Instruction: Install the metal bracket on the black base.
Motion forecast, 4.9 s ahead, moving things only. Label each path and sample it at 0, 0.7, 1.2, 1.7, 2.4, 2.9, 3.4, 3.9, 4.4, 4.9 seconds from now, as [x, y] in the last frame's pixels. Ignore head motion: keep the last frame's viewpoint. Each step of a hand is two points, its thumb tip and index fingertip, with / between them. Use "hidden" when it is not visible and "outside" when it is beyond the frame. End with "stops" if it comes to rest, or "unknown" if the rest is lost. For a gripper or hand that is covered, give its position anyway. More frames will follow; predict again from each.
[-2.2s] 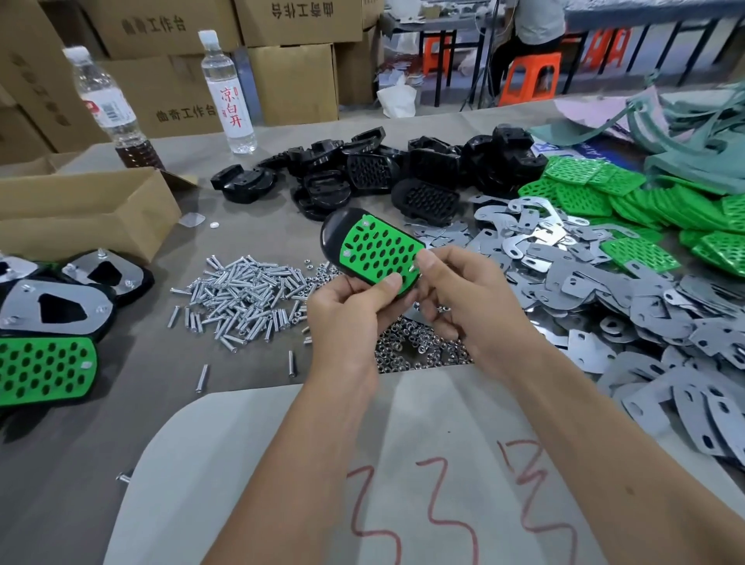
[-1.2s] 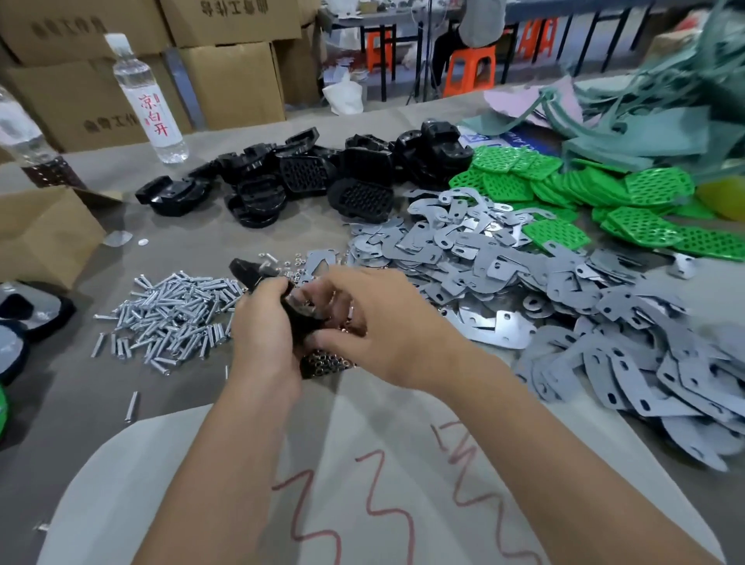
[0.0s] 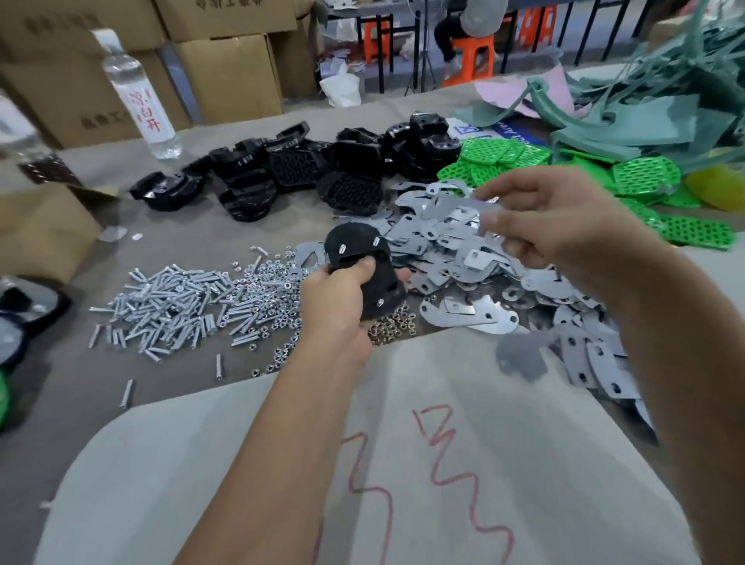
black base with green perforated pad: [364, 270] [269, 267] [400, 261] [456, 249] [327, 273] [296, 276] [286, 268] [286, 263] [288, 266] [300, 267]
curved metal bracket: hidden hidden hidden hidden [412, 218] [341, 262] [324, 288] [315, 257] [309, 263] [314, 267]
flat angled metal bracket: [456, 209] [335, 265] [522, 255] hidden hidden hidden hidden hidden hidden hidden
left hand: [374, 266]/[368, 257] [284, 263]/[277, 254] [414, 259]/[412, 249] [467, 247]/[468, 237] [338, 268]/[335, 257] [304, 278]/[305, 265] [295, 270]/[297, 262] [297, 269]/[301, 260] [302, 272]/[305, 263] [321, 292]/[317, 276]
right hand: [482, 218]/[480, 205] [347, 256]/[345, 250] [506, 271]/[537, 231] [546, 262]/[576, 223] [421, 200]/[402, 206] [324, 266]/[348, 283] [335, 272]/[330, 266] [323, 269]/[337, 268] [317, 274]/[327, 284] [319, 275]/[332, 305]

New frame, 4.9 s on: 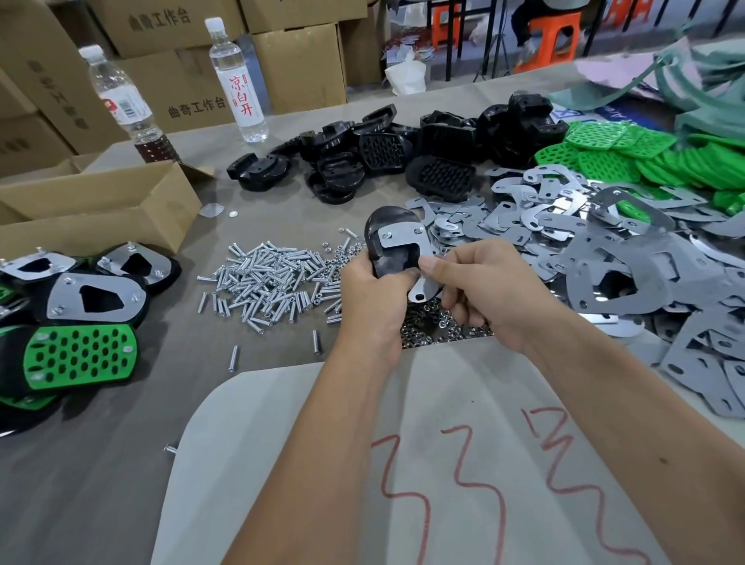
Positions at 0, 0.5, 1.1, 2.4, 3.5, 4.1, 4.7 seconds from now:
black base with green perforated pad: [398, 250] [404, 252] [404, 252] [475, 238] [566, 203] [597, 189] [545, 204]
curved metal bracket: [417, 250] [423, 247] [421, 248] [489, 241] [580, 207] [611, 193] [561, 209]
left hand: [418, 277]/[414, 261] [412, 266]/[420, 259] [411, 252]/[421, 262] [448, 235]/[442, 228] [460, 233]/[455, 221] [515, 239]/[502, 235] [431, 207]/[437, 208]
right hand: [420, 259]/[432, 291] [429, 248]/[448, 281] [416, 256]/[463, 261] [489, 229]/[483, 220] [577, 193]/[572, 192] [615, 181]/[621, 177] [558, 192]/[558, 189]

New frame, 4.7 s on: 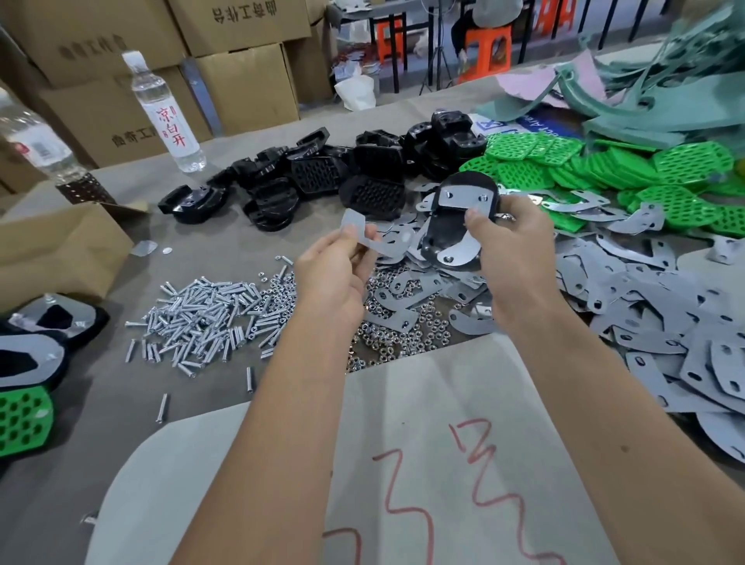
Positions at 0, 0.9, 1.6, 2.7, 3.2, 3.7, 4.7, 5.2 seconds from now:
black base with green perforated pad: [460, 220] [350, 294] [346, 297] [309, 301] [336, 310] [334, 319] [334, 311] [340, 317]
curved metal bracket: [474, 224] [366, 299] [363, 302] [327, 303] [355, 314] [354, 321] [351, 313] [359, 320]
curved metal bracket: [372, 237] [332, 304] [327, 308] [292, 312] [323, 324] [319, 332] [317, 325] [322, 331]
small steel nut: hidden hidden hidden hidden [343, 283] [346, 293] [347, 268] [343, 287]
left hand: [355, 231]/[361, 231] [333, 278]/[298, 290] [332, 283]/[312, 274] [300, 279]/[290, 287] [342, 290]/[318, 293] [345, 298]/[321, 298] [335, 289]/[319, 292] [343, 292]/[316, 303]
right hand: [469, 208]/[470, 205] [362, 282]/[348, 272] [360, 280]/[342, 274] [357, 332]/[363, 334] [351, 283]/[348, 276] [357, 294]/[344, 288] [358, 271]/[355, 283] [348, 288]/[344, 286]

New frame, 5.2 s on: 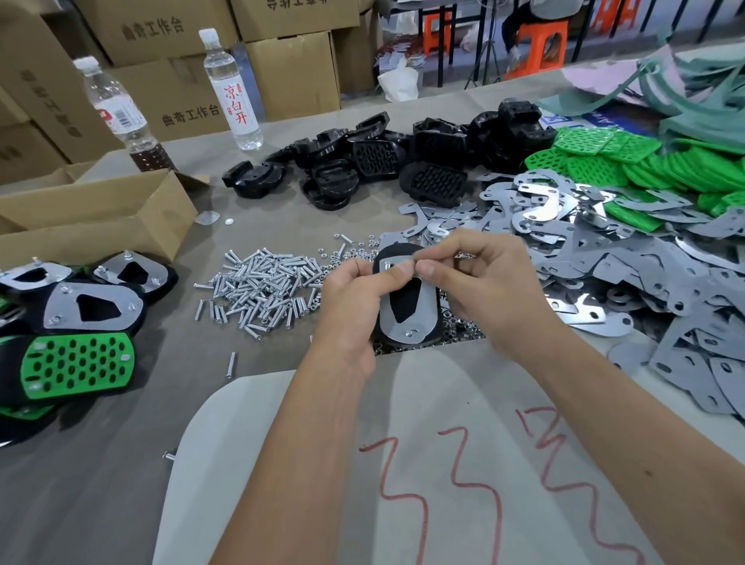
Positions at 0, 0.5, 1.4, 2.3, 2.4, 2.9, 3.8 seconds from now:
left hand: [412, 271]/[385, 278] [411, 267]/[409, 275] [408, 272]/[397, 274] [410, 267]/[409, 273] [412, 264]/[398, 274] [416, 261]/[396, 270] [402, 275]/[397, 280]
right hand: [419, 266]/[418, 263] [425, 256]/[435, 260] [419, 260]/[441, 267] [421, 256]/[413, 248] [421, 258]/[412, 252] [422, 242]/[435, 257] [418, 265]/[429, 274]

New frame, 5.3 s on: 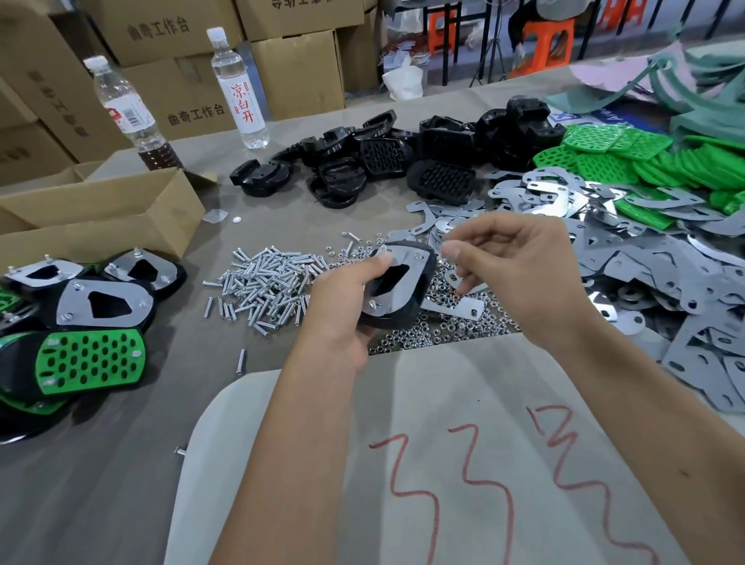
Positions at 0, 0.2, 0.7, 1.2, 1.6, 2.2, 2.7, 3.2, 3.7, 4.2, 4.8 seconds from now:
black base with green perforated pad: [396, 285] [407, 287] [414, 299] [421, 306] [419, 308] [422, 316] stops
curved metal bracket: [407, 283] [411, 279] [430, 303] [437, 314] [435, 317] [437, 324] stops
curved metal bracket: [378, 284] [388, 280] [392, 293] [397, 305] [396, 307] [398, 316] stops
small steel nut: [440, 246] [458, 227] [443, 236] [421, 266] [422, 271] [425, 282] [423, 279] [422, 278] [422, 278] [425, 285] [429, 283]
left hand: [395, 262]/[402, 265] [407, 266]/[417, 271] [400, 276]/[411, 276] [418, 277]/[423, 285] [414, 282]/[422, 286] [420, 290]/[426, 292] [421, 283]/[422, 287] [417, 285]/[416, 290] [417, 286]/[418, 295] [420, 287]/[424, 289] [421, 286]/[422, 288]
right hand: [444, 249]/[446, 242] [458, 234]/[463, 228] [447, 243]/[448, 235] [427, 269]/[426, 259] [425, 274]/[432, 270] [428, 286]/[435, 280] [429, 277]/[426, 273] [430, 272]/[424, 272] [427, 279]/[427, 274] [432, 285]/[428, 279] [433, 281]/[443, 284]

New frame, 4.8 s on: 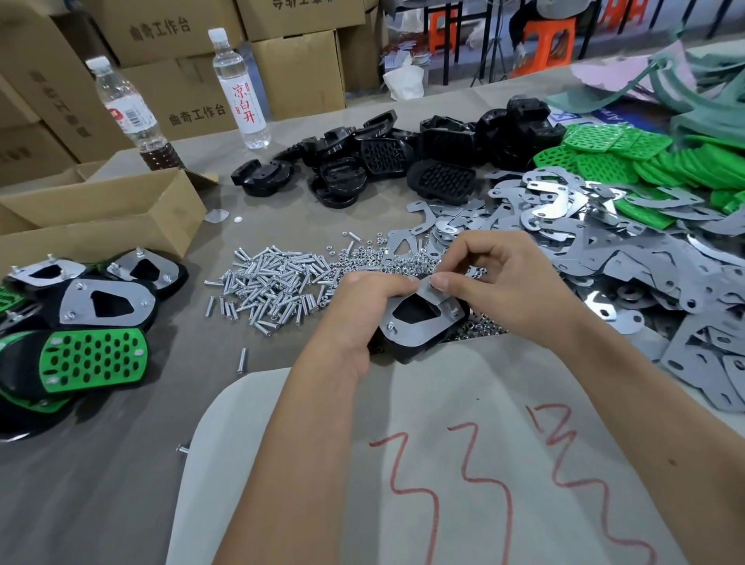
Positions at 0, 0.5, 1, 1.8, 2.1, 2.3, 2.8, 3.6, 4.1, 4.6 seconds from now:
black base with green perforated pad: [419, 316] [419, 314] [415, 308] [427, 319] [426, 257] [440, 262] [423, 273] [413, 279] [410, 281] [438, 279]
curved metal bracket: [435, 323] [435, 321] [430, 312] [443, 329] [443, 259] [456, 262] [438, 270] [429, 275] [420, 277] [451, 270]
curved metal bracket: [393, 313] [392, 311] [389, 303] [401, 320] [407, 265] [422, 265] [408, 278] [399, 278] [394, 277] [421, 275]
small steel nut: [430, 282] [424, 276] [421, 275] [442, 288] [435, 227] [448, 228] [427, 241] [416, 249] [407, 250] [431, 246]
left hand: [422, 286]/[422, 287] [419, 285]/[421, 290] [414, 278]/[425, 286] [424, 287]/[426, 292] [404, 256]/[405, 253] [408, 247]/[397, 261] [396, 244]/[392, 259] [384, 260]/[394, 244] [368, 240]/[365, 274] [400, 255]/[394, 266]
right hand: [433, 280]/[443, 283] [423, 272]/[424, 267] [452, 238]/[429, 213] [488, 201]/[450, 215] [467, 209]/[431, 236] [443, 239]/[425, 249] [412, 288]/[412, 253] [414, 284]/[414, 226] [402, 294]/[413, 222] [445, 256]/[435, 230]

